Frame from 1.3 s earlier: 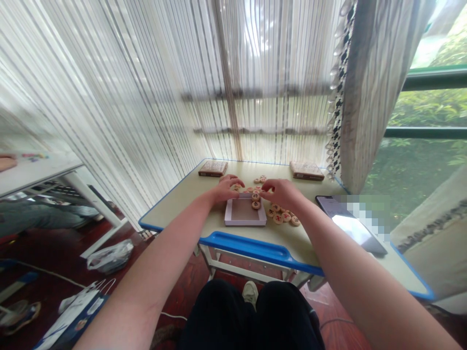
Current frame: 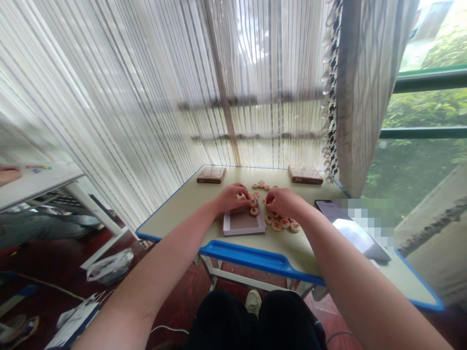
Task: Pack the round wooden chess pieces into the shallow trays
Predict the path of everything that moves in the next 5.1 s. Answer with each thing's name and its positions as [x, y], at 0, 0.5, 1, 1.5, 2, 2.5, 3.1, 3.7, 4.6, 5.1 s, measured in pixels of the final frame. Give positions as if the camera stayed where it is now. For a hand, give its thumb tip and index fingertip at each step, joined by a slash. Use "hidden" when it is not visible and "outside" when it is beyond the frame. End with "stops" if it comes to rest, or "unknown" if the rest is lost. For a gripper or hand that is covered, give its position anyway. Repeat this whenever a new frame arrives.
round wooden chess piece: [240, 195] [234, 191] [235, 192] [235, 192] [234, 191] [234, 191] [244, 191] [247, 195] [245, 221] [254, 221]
round wooden chess piece: [266, 201] [254, 207] [254, 208] [252, 209] [253, 205] [253, 209] [253, 209] [253, 209] hidden hidden
left hand: [251, 203]/[249, 199] [238, 191]/[237, 190] [238, 191]/[237, 191] [238, 193]/[238, 193] [236, 190]/[236, 187] [236, 193]/[229, 191] [245, 197]/[245, 182] [245, 197]/[247, 187] [237, 191]/[234, 191] [237, 191]/[235, 192]
right hand: [269, 206]/[267, 204] [253, 211]/[253, 209] [252, 211]/[253, 208] [251, 213]/[246, 199] [250, 209]/[250, 197] [258, 192]/[259, 187] [252, 196]/[249, 189] [249, 196]/[247, 192] [246, 223]/[244, 222] [256, 223]/[253, 221]

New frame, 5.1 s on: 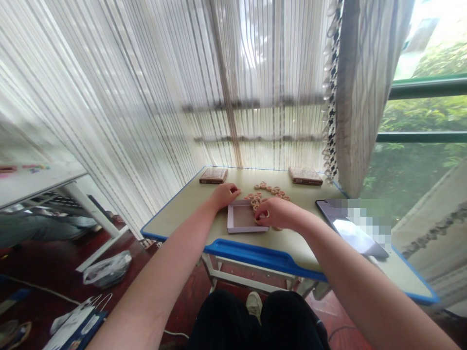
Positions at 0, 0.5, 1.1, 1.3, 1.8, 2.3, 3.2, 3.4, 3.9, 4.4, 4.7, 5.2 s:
left hand: [240, 191]/[238, 192] [240, 191]/[238, 193] [241, 196]/[245, 196] [245, 204]/[247, 205] [251, 209]/[252, 206] [255, 205]/[259, 199] [254, 204]/[257, 199] [247, 197]/[252, 194] [238, 189]/[244, 188] [241, 192]/[244, 191] [243, 198]/[247, 193] [238, 206]/[248, 194]
right hand: [260, 221]/[257, 220] [261, 219]/[258, 217] [276, 192]/[273, 189] [282, 194]/[281, 193] [279, 193]/[280, 194] [282, 184]/[282, 188] [283, 190]/[280, 186] [274, 192]/[274, 193] [281, 192]/[275, 187] [277, 193]/[275, 191] [281, 197]/[278, 195] [275, 214]/[269, 209]

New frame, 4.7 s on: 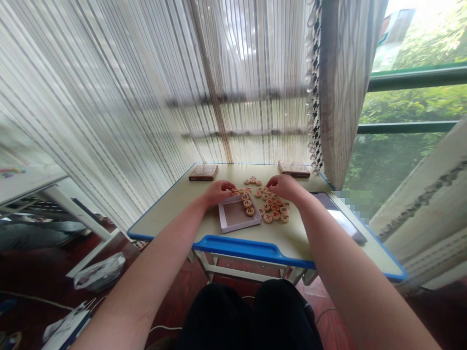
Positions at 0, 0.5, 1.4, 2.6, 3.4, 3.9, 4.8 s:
round wooden chess piece: [258, 194] [259, 197] [249, 211] stops
left hand: [232, 194]/[236, 189] [228, 202]/[237, 190] [232, 204]/[237, 188] [241, 213]/[244, 188] [238, 201]/[243, 189] [243, 202]/[244, 192] [240, 193]/[240, 189]
right hand: [270, 191]/[267, 190] [263, 208]/[258, 204] [250, 216]/[252, 211] [250, 214]/[252, 210] [262, 187]/[260, 185] [267, 180]/[265, 179] [280, 193]/[280, 194]

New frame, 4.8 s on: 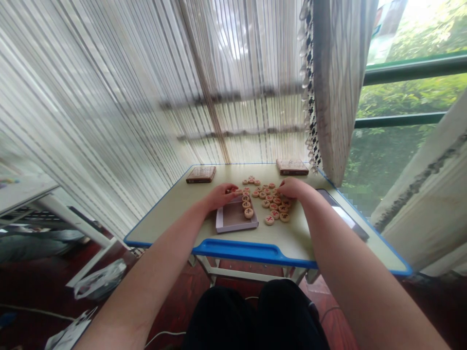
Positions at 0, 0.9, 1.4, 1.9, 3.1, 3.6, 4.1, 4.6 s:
left hand: [239, 194]/[239, 190] [229, 180]/[232, 190] [226, 179]/[231, 189] [226, 180]/[230, 189] [230, 184]/[235, 193] [238, 194]/[239, 198] [234, 185]/[237, 196] [233, 185]/[234, 194]
right hand: [280, 192]/[280, 193] [273, 191]/[269, 189] [280, 194]/[278, 190] unknown

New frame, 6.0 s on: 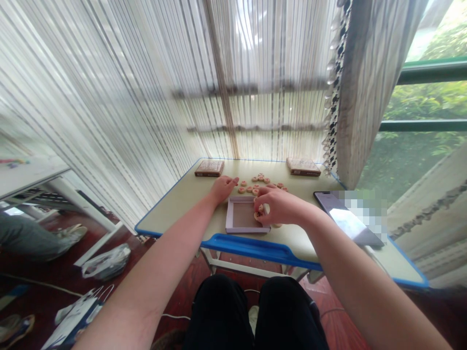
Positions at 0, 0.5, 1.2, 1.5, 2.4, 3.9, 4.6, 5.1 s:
round wooden chess piece: hidden hidden hidden hidden [292, 198] [246, 223] [252, 224] [259, 224]
right hand: [261, 218]/[258, 213] [261, 219]/[260, 213] [265, 207]/[262, 201] [296, 185]/[292, 179] [295, 200]/[291, 197] [248, 225]/[242, 227] [252, 232]/[246, 231] [262, 229]/[257, 232]

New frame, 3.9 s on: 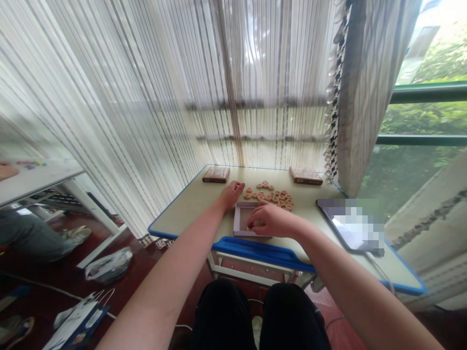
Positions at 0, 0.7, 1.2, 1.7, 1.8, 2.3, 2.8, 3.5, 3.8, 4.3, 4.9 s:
round wooden chess piece: [252, 227] [258, 229] [265, 228] [266, 225] [266, 224] [267, 221] [267, 221] hidden hidden hidden hidden
left hand: [244, 184]/[243, 187] [243, 183]/[242, 187] [245, 183]/[242, 190] [239, 179]/[242, 188] [239, 179]/[243, 188] [233, 178]/[241, 187] [239, 177]/[239, 180] [242, 197]/[239, 196] [242, 199]/[237, 190] [245, 203]/[243, 198] [261, 219]/[255, 218]
right hand: [256, 229]/[249, 230] [260, 235]/[254, 234] [269, 232]/[264, 236] [269, 229]/[264, 234] [269, 229]/[266, 234] [276, 207]/[270, 208] [303, 226]/[295, 220] [290, 221]/[291, 213] [268, 233]/[265, 230] [269, 231]/[266, 229] [274, 200]/[268, 198]

